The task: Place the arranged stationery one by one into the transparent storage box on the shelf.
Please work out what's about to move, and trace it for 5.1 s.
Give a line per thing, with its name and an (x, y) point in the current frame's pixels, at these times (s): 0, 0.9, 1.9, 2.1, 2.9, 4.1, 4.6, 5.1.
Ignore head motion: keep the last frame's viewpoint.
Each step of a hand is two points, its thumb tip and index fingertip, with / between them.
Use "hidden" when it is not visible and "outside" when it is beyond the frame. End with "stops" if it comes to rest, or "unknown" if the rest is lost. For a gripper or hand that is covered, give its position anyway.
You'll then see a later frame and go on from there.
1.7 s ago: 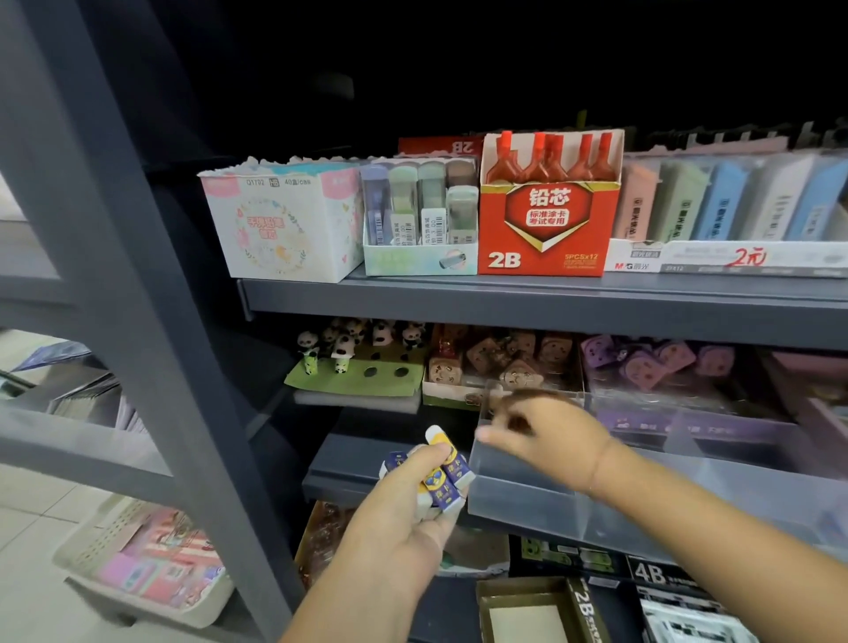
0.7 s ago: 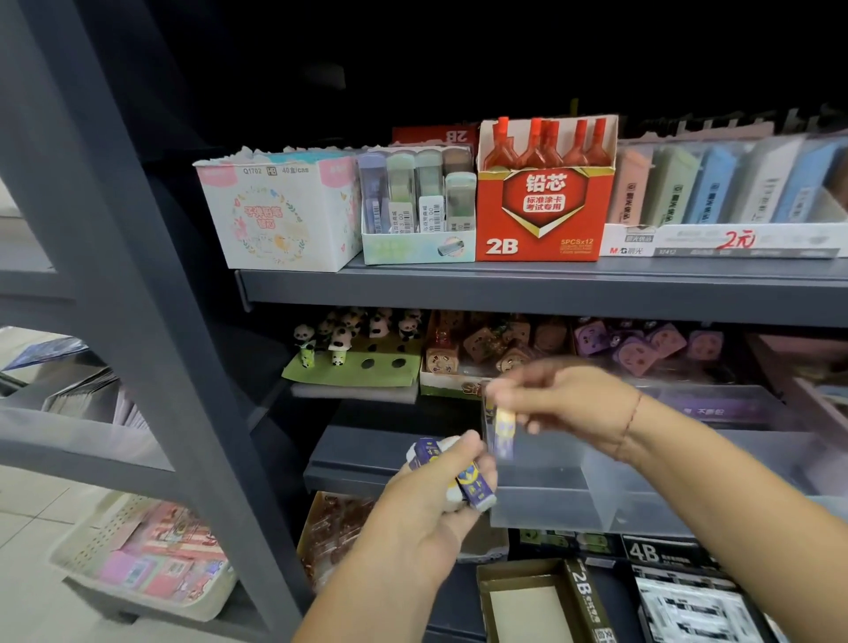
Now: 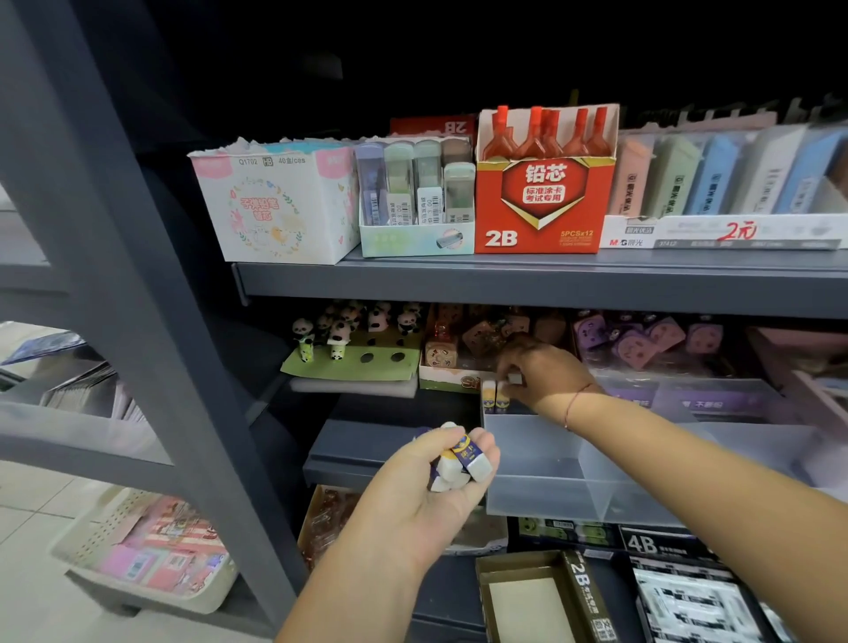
bunch of purple and yellow lead cases: (458, 460) (450, 464) (443, 448) (440, 452) (459, 452) (440, 459) (438, 455) (463, 441)
purple and yellow lead case: hidden (516, 378) hidden hidden (517, 396) stops
purple and yellow lead case: hidden hidden (477, 442) (507, 395) (532, 396) stops
purple and yellow lead case: hidden hidden hidden hidden hidden hidden (444, 448) (479, 433)
purple and yellow lead case: hidden hidden hidden hidden hidden hidden (420, 448) (459, 442)
left hand: (473, 433)/(473, 427) (475, 445)/(468, 436) (492, 434)/(480, 428) (483, 430)/(478, 435) (475, 418)/(486, 435) (472, 437)/(474, 443) (471, 430)/(473, 437) (506, 444)/(506, 433)
right hand: (500, 382)/(497, 375) (517, 369)/(515, 352) (465, 406)/(472, 425) (505, 378)/(499, 375) (515, 380)/(531, 374) (560, 375)/(559, 372) (542, 387)/(551, 369) (472, 434)/(468, 429)

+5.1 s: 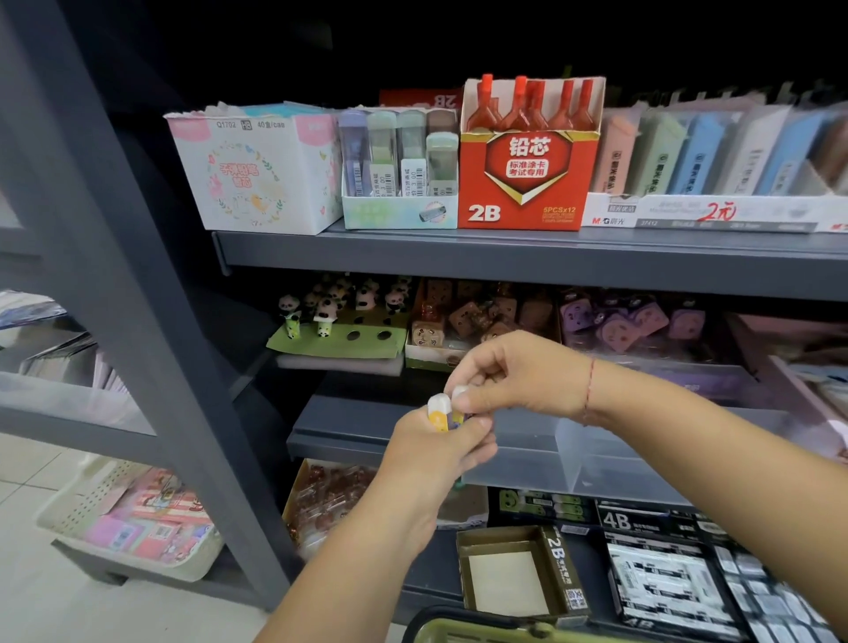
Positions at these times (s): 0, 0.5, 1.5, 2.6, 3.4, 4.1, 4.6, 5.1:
purple and yellow lead case: (458, 407) (549, 362) hidden hidden hidden hidden hidden (550, 378)
purple and yellow lead case: (439, 416) (439, 425) (445, 412) (480, 371) hidden hidden hidden (474, 374)
left hand: (484, 419)/(486, 409) (464, 415)/(466, 387) (480, 410)/(456, 395) (479, 428)/(466, 411) outside/(397, 641) outside outside outside/(513, 625)
right hand: (451, 407)/(448, 403) (547, 347)/(540, 339) (439, 412)/(448, 413) (470, 362)/(484, 359) outside outside outside outside

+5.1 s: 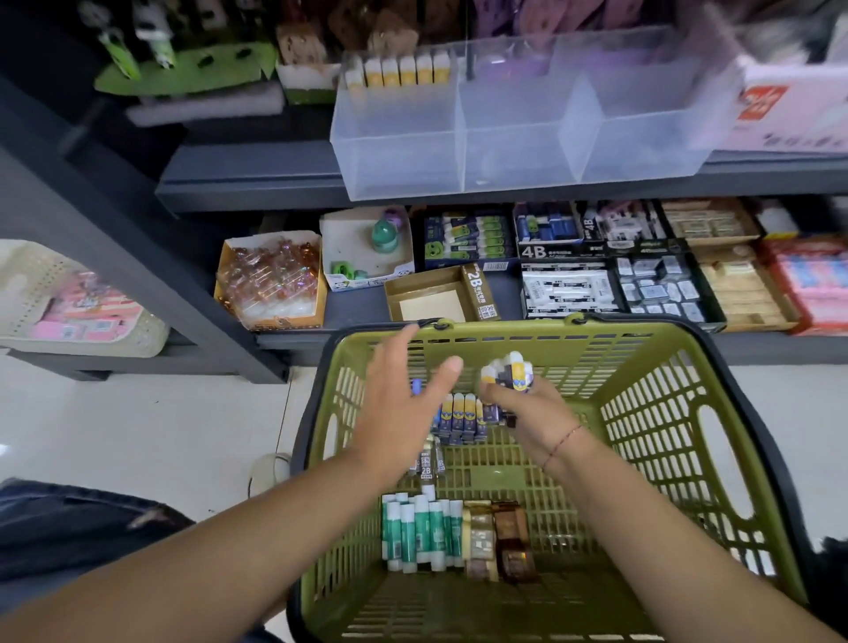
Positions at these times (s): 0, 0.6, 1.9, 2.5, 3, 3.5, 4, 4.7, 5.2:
bunch of purple and yellow lead cases: (507, 379) (472, 296) (361, 162) (307, 148) (314, 159) (321, 148) (298, 156) (308, 158) (319, 150)
purple and yellow lead case: hidden hidden (421, 116) (385, 82) (379, 82) (361, 63) (331, 33) stops
purple and yellow lead case: hidden hidden hidden hidden hidden (323, 118) (405, 60) (392, 77) (385, 70)
left hand: (449, 355)/(412, 316) (479, 251)/(504, 281) (377, 86)/(393, 107) (286, 51)/(321, 95) (292, 61)/(335, 115) (275, 39)/(352, 78) (317, 95)/(322, 113) (325, 96)/(338, 118) (350, 88)/(359, 102)
right hand: (472, 395)/(479, 385) (420, 317)/(452, 279) (393, 75)/(374, 84) (382, 61)/(381, 62) (369, 75)/(380, 60) (322, 99)/(302, 85) (405, 34)/(406, 26) (377, 56)/(385, 43) (314, 76)/(307, 91)

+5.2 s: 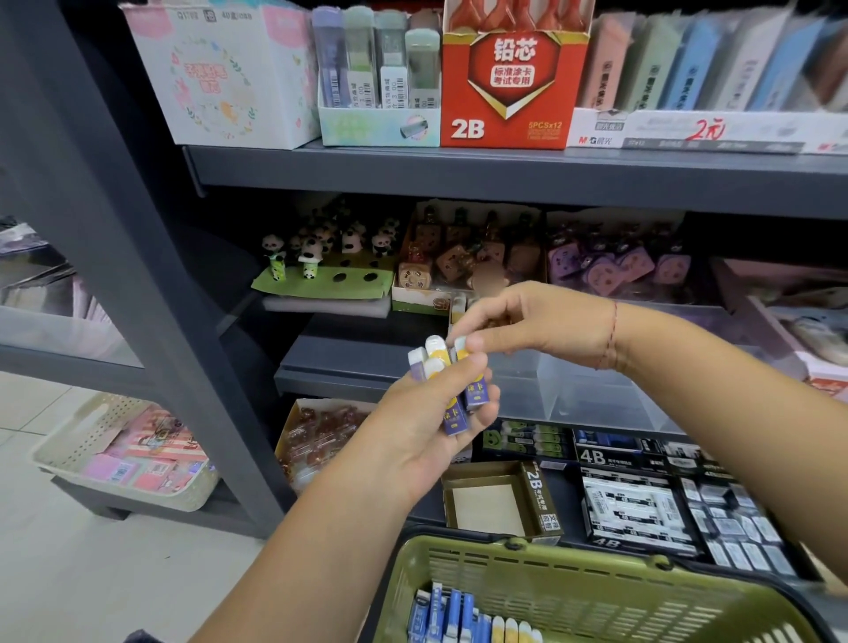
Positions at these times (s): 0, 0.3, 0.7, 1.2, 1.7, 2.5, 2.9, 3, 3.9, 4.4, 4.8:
bunch of purple and yellow lead cases: (443, 386) (440, 384) (439, 387) (434, 395) (433, 392) (443, 396) (441, 393) (435, 394) (440, 390) (429, 376) (420, 382)
purple and yellow lead case: (470, 370) (495, 335) (514, 309) (504, 314) (502, 313) (502, 313) (502, 313) (502, 313) (502, 313) hidden hidden
purple and yellow lead case: hidden hidden (457, 376) (469, 371) (520, 297) (517, 317) (516, 311) (516, 311) (516, 311) hidden hidden
purple and yellow lead case: hidden hidden hidden hidden hidden (461, 397) (467, 393) (471, 374) (532, 314) hidden hidden
purple and yellow lead case: hidden hidden hidden hidden hidden hidden hidden hidden hidden (466, 362) (458, 312)
left hand: (488, 356)/(487, 360) (478, 351)/(477, 362) (478, 382)/(466, 377) (487, 382)/(472, 380) (482, 366)/(472, 377) (457, 351)/(469, 374) (449, 359)/(473, 361) (446, 361)/(461, 370) (468, 370)/(471, 382) (468, 370)/(472, 375) (458, 371)/(462, 380)
right hand: (462, 346)/(446, 346) (499, 319)/(486, 308) (517, 306)/(511, 296) (495, 302)/(510, 300) (521, 283)/(517, 278) (495, 302)/(508, 300) (454, 403)/(442, 370) (467, 368)/(458, 348) (532, 309)/(532, 305) (456, 342)/(454, 345) (466, 314)/(461, 302)

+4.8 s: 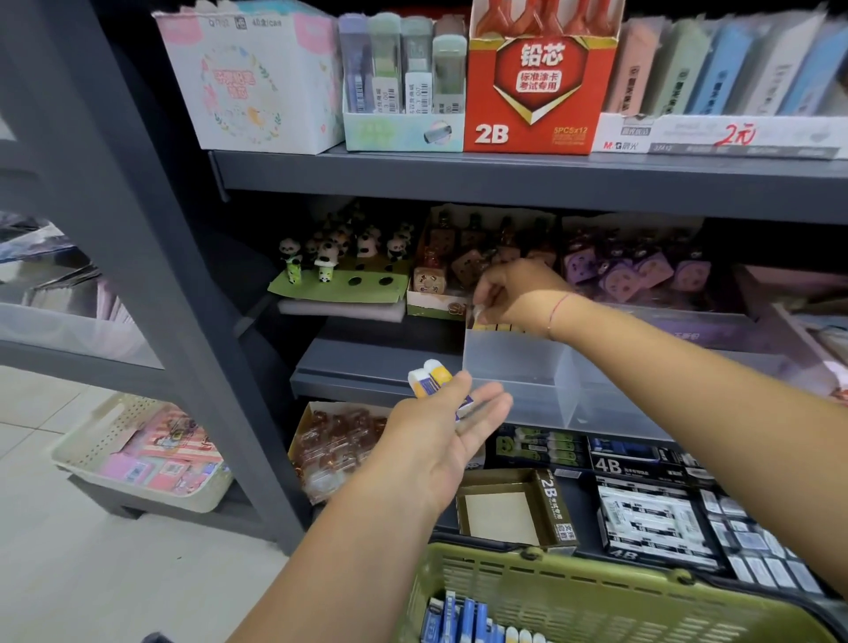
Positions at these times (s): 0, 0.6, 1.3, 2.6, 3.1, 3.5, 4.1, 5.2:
bunch of purple and yellow lead cases: (529, 636) (529, 636) (529, 636) (529, 636) (529, 636) (529, 636) (529, 636) outside
purple and yellow lead case: hidden (461, 363) (488, 317) hidden (491, 319) stops
purple and yellow lead case: hidden (425, 383) (453, 377) (498, 309) (507, 319) stops
left hand: (478, 377)/(481, 386) (485, 371)/(483, 382) (453, 376)/(482, 382) (444, 350)/(443, 347) (474, 364)/(466, 348) (465, 372)/(464, 360) (440, 575)/(398, 534) (438, 569)/(407, 559)
right hand: (483, 319)/(477, 307) (442, 307)/(449, 339) (492, 319)/(487, 310) (504, 294)/(497, 286) (507, 317)/(501, 310) (500, 309)/(512, 307) outside outside

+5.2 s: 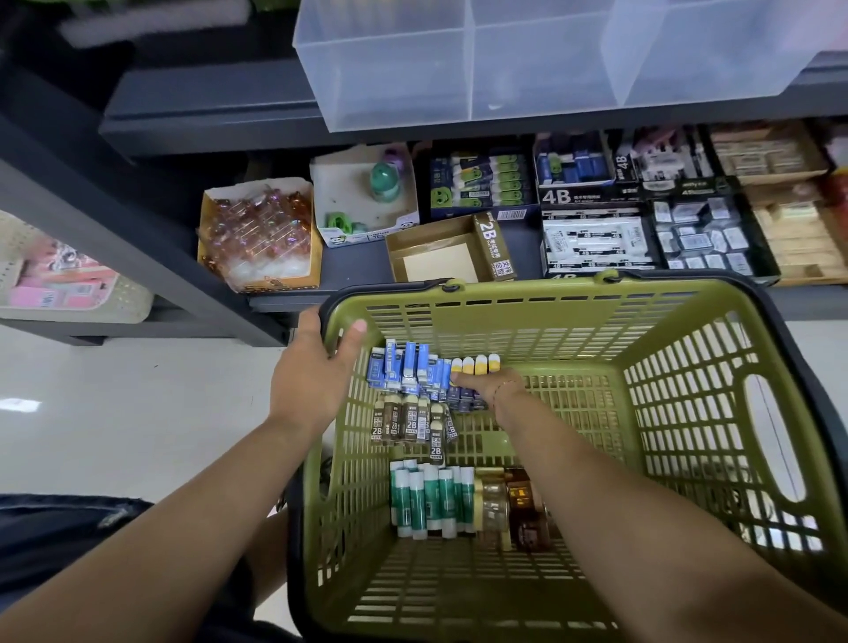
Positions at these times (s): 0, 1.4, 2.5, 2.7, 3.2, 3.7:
bunch of purple and yellow lead cases: (474, 375) (474, 263) outside outside outside outside
left hand: (358, 318)/(332, 318) (490, 206)/(522, 232) outside outside outside outside
right hand: (449, 372)/(491, 378) (501, 201)/(459, 226) outside outside outside outside

